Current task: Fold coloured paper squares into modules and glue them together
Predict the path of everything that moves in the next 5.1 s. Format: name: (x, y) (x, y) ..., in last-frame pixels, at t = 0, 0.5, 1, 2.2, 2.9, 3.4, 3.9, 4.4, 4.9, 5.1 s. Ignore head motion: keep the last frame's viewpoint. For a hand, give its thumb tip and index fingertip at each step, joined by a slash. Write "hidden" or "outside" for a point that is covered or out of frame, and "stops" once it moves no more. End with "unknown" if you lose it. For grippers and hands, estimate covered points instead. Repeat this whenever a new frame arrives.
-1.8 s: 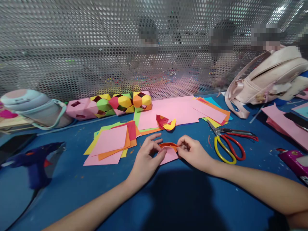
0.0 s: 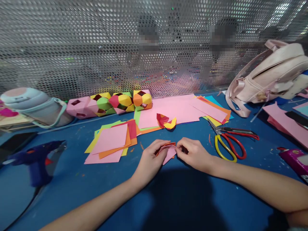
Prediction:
folded pink and orange paper module: (169, 153) (169, 156) (172, 158) (170, 159) (171, 159) (172, 159) (172, 160) (170, 155) stops
left hand: (166, 148)/(172, 144) (167, 150)/(167, 150) (172, 152)/(171, 153) (168, 154)/(168, 154) (171, 154)/(170, 154) (170, 154)/(170, 155) (170, 154)/(171, 156) (168, 150)/(167, 154) (168, 149)/(166, 152) (170, 148)/(168, 152)
right hand: (177, 148)/(178, 152) (175, 150)/(177, 153) (175, 151)/(178, 155) (174, 155)/(175, 157) (175, 152)/(177, 156) (174, 150)/(176, 156) (174, 151)/(175, 158) (177, 145)/(172, 146) (175, 149)/(180, 154) (174, 150)/(180, 155)

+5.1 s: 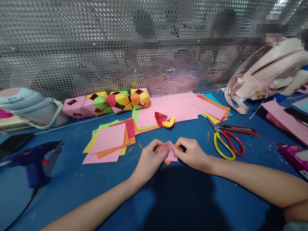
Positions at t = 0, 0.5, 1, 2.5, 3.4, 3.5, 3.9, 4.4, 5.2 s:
folded pink and orange paper module: (169, 153) (167, 151) (169, 153) (166, 148) (169, 154) (168, 152) (161, 143) (160, 143) (164, 138)
left hand: (169, 147)/(166, 151) (166, 147)/(163, 149) (169, 147)/(169, 149) (167, 143)/(165, 147) (169, 147)/(170, 151) (168, 146)/(170, 151) (164, 141)/(162, 141) (163, 140)/(162, 140) (164, 137)/(163, 140)
right hand: (173, 148)/(178, 153) (173, 147)/(176, 151) (175, 146)/(178, 152) (173, 144)/(177, 152) (172, 150)/(173, 152) (172, 149)/(173, 152) (175, 151)/(169, 148) (176, 149)/(169, 150) (175, 149)/(170, 151)

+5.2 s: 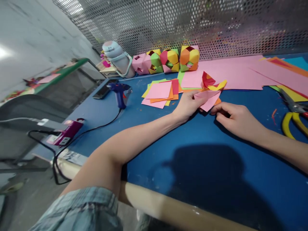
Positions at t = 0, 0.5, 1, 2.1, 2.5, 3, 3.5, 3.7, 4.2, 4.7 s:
folded pink and orange paper module: (209, 100) (211, 98) (210, 141) (139, 115) (174, 110) (178, 119) stops
blue hot glue gun: (120, 91) (120, 91) (120, 91) (168, 92) (212, 110) (196, 122) (197, 125) stops
right hand: (220, 115)/(212, 116) (222, 114)/(218, 116) (136, 102)/(134, 99) (165, 105)/(161, 103) (206, 125)/(206, 122) (200, 135)/(197, 130) (201, 136)/(198, 131) (201, 137)/(198, 132) stops

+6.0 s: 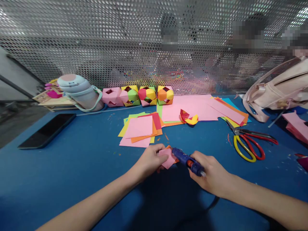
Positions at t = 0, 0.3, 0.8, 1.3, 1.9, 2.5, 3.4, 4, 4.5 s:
folded pink and orange paper module: (168, 158) (167, 158) (167, 159) (168, 158) (168, 156) (173, 167) (177, 177) (177, 176) (177, 179)
blue hot glue gun: (188, 162) (188, 162) (186, 165) (189, 163) (196, 153) (198, 145) stops
left hand: (167, 157)/(166, 158) (169, 157)/(166, 158) (169, 157)/(167, 158) (168, 156)/(166, 158) (169, 153)/(164, 157) (175, 162)/(173, 167) (177, 165)/(175, 169) (176, 166)/(175, 168) (179, 168)/(177, 174)
right hand: (193, 171)/(192, 169) (193, 172)/(191, 169) (192, 174)/(190, 171) (194, 172)/(193, 170) (196, 160)/(199, 162) (205, 164)/(206, 163) (182, 168)/(184, 170) (184, 167)/(181, 174) (182, 168)/(178, 171)

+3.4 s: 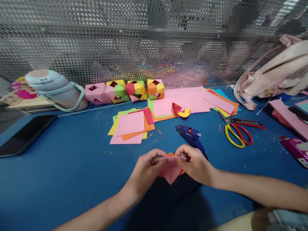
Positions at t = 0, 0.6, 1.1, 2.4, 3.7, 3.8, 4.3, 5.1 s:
folded pink and orange paper module: (171, 168) (170, 168) (170, 170) (172, 171) (172, 180) (172, 181) (172, 177) (173, 184)
left hand: (170, 158)/(168, 161) (169, 158)/(168, 160) (172, 160)/(171, 166) (174, 161)/(171, 159) (177, 166)/(177, 175) (177, 168)/(176, 178) (175, 161)/(174, 177) (178, 166)/(170, 182)
right hand: (175, 159)/(178, 161) (177, 158)/(174, 165) (176, 160)/(171, 163) (176, 160)/(180, 166) (172, 163)/(168, 166) (171, 165)/(170, 167) (174, 160)/(172, 163) (177, 165)/(179, 170)

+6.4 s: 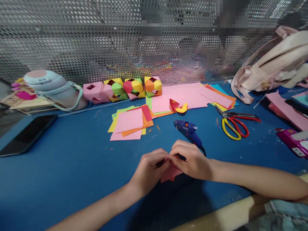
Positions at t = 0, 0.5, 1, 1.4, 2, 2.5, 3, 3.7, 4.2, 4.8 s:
folded pink and orange paper module: (171, 170) (162, 149) (173, 163) (171, 163) (169, 156) (169, 156) (162, 146) stops
blue hot glue gun: (188, 130) (188, 130) (188, 130) (188, 130) (188, 130) (188, 130) (188, 129) (181, 150) stops
left hand: (171, 158)/(172, 170) (158, 141)/(155, 152) (171, 158)/(175, 159) (171, 156)/(173, 156) (168, 152)/(168, 151) (169, 152)/(168, 152) (163, 142)/(161, 141) (162, 141)/(161, 141) (162, 143)/(162, 145) (161, 143)/(161, 145)
right hand: (171, 157)/(171, 162) (202, 145)/(196, 149) (177, 154)/(182, 160) (176, 156)/(180, 163) (183, 149)/(178, 152) (185, 149)/(181, 154) (189, 138)/(188, 125) (183, 156)/(181, 151) (183, 155)/(181, 153) (184, 155)/(183, 153)

